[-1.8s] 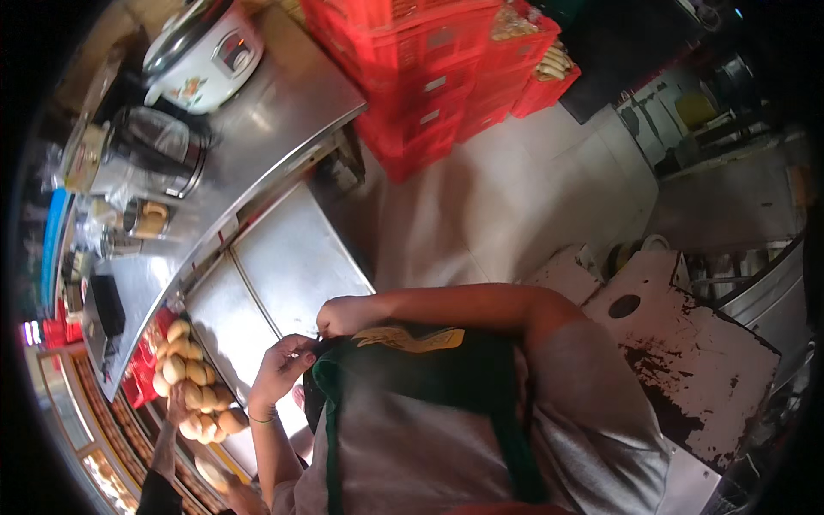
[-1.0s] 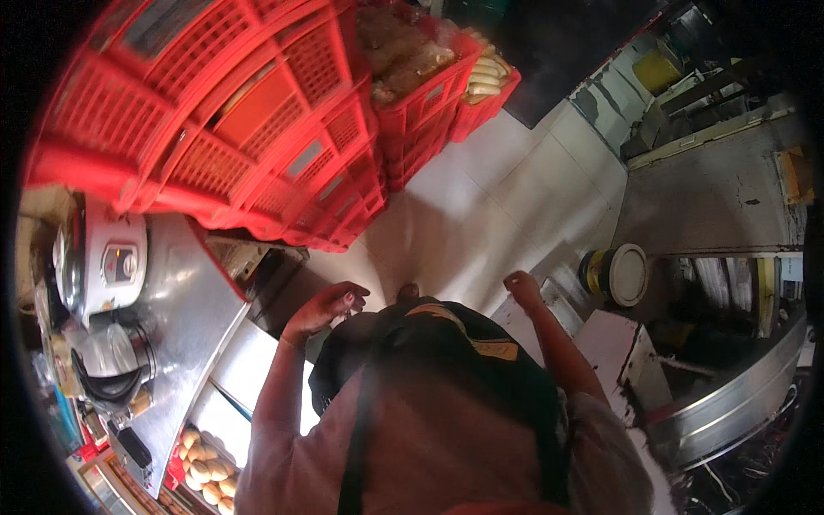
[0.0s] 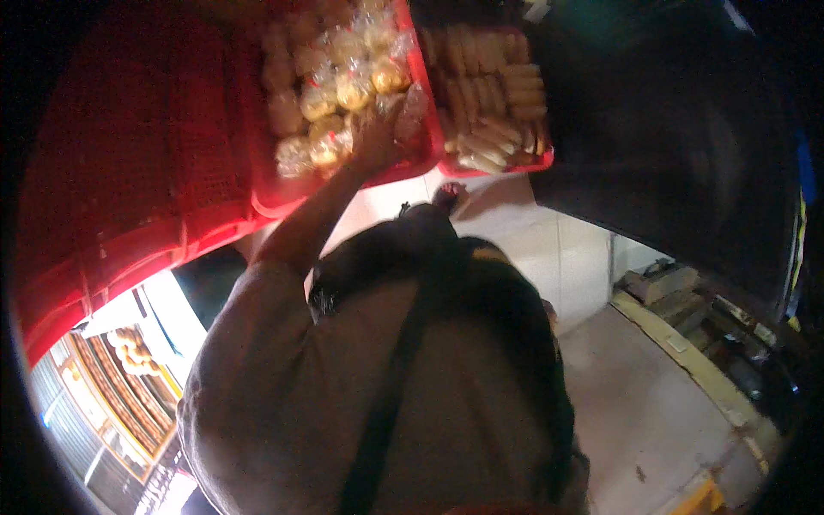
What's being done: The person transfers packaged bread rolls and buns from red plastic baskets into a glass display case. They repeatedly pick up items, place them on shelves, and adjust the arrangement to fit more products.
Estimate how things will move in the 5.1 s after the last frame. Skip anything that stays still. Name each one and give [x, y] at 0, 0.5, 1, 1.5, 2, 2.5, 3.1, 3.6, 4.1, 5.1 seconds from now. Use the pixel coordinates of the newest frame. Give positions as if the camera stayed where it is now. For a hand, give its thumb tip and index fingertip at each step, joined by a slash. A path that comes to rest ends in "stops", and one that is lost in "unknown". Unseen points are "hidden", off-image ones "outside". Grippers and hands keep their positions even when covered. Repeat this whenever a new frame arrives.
red plastic basket of long rolls: [489, 103] [489, 103] [489, 103] [489, 103] [485, 132] [476, 143] [462, 227] [452, 249] [284, 321] [284, 321]
left hand: [411, 140]/[401, 101] [451, 97]/[441, 61] [502, 192]/[503, 179] [496, 202]/[487, 194] [497, 157]/[493, 165] [483, 180]/[479, 181] [410, 275]/[408, 279] [412, 295]/[397, 297] [479, 360]/[468, 351] [355, 349]/[348, 337]
right hand: [537, 292]/[537, 290] [567, 187]/[566, 186] [552, 180]/[551, 174] [395, 187]/[375, 158] [382, 196]/[383, 167] [385, 192]/[377, 169] [390, 160]/[376, 139] [405, 150]/[399, 125] [408, 137]/[403, 117] [353, 232]/[337, 219]

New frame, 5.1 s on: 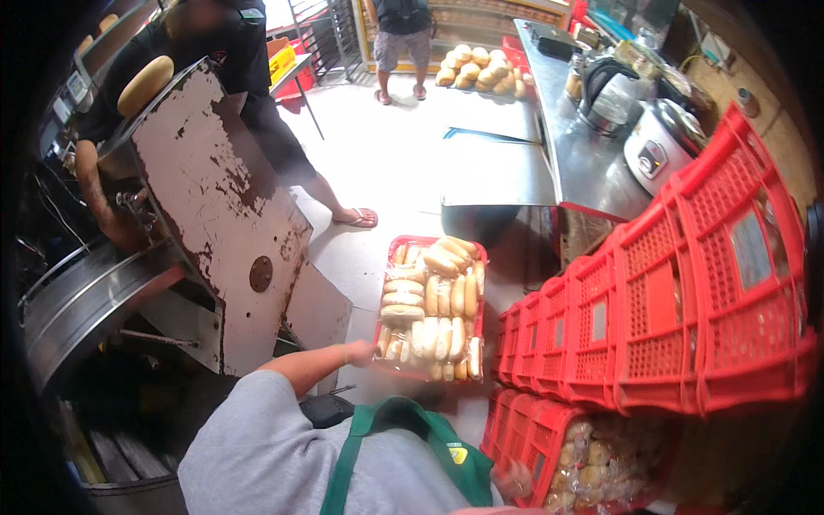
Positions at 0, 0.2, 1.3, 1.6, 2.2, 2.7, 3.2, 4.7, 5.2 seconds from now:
red plastic basket of long rolls: [433, 309] [433, 309] [433, 297] [417, 293] [406, 258] [396, 218] [395, 216] [400, 184] [402, 154]
left hand: [369, 362]/[381, 356] [384, 329]/[394, 320] [413, 253]/[410, 248] [379, 266]/[378, 263] [374, 263]/[378, 252] [369, 244]/[373, 237] [346, 247]/[354, 244] [363, 234]/[368, 232] [374, 234]/[375, 230]
right hand: [502, 459]/[521, 457] [508, 336]/[522, 324] [584, 198]/[583, 165] [586, 204]/[584, 169] [582, 207]/[583, 170] [587, 211]/[589, 176] [589, 212]/[591, 178] [593, 212]/[593, 177] [590, 220]/[593, 184]

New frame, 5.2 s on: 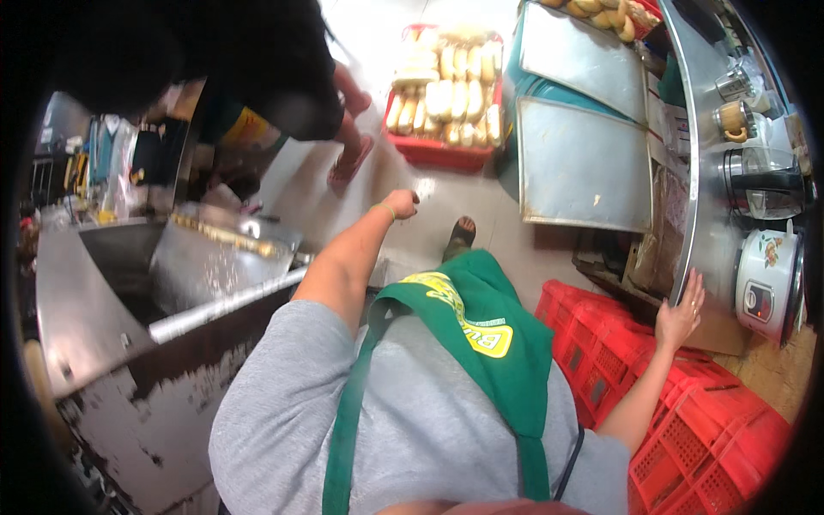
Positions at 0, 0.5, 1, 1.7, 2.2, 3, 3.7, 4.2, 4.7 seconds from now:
red plastic basket of long rolls: [447, 99] [448, 79] [447, 80] [448, 7] [448, 7] [448, 7] outside outside outside
wrapped pack of long rolls: [463, 36] [463, 36] [463, 36] [463, 36] [463, 36] [463, 36] [463, 36] [463, 36] outside
left hand: [412, 218]/[413, 207] [414, 146]/[420, 137] [389, 145]/[395, 138] [407, 61]/[414, 56] [410, 21]/[415, 19] outside outside outside outside
right hand: [671, 300]/[695, 269] [665, 263]/[695, 234] [685, 231]/[707, 202] [688, 268]/[709, 229] [653, 248]/[684, 253] outside outside outside unknown

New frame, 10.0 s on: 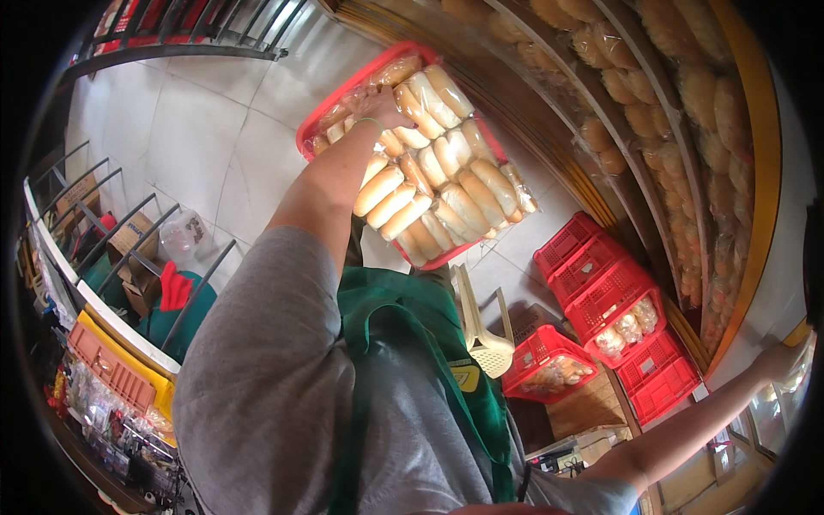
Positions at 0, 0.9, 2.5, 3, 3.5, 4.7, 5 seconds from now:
wrapped pack of long rolls: [388, 197] [388, 197] [388, 197] [384, 191] [407, 173] hidden hidden

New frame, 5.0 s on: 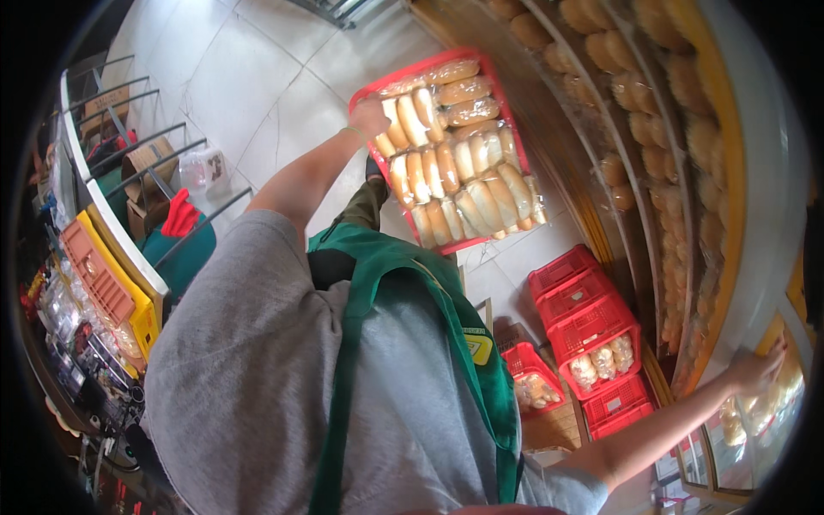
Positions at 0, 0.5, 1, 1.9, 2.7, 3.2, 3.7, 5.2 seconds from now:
wrapped pack of long rolls: [409, 120] [421, 112] [737, 198] hidden hidden hidden hidden hidden
wrapped pack of long rolls: [483, 154] [483, 154] [483, 154] [483, 154] [483, 154] [483, 154] [483, 154] [782, 176]
left hand: [383, 118]/[382, 100] [419, 124]/[385, 115] [490, 89]/outside unknown
right hand: [774, 344]/[780, 337] [767, 379]/[780, 375] [780, 308]/[775, 304] [776, 308]/[770, 311] [775, 316]/[771, 315] [779, 323]/[778, 318] [714, 319]/[737, 340] [758, 172]/[795, 235]

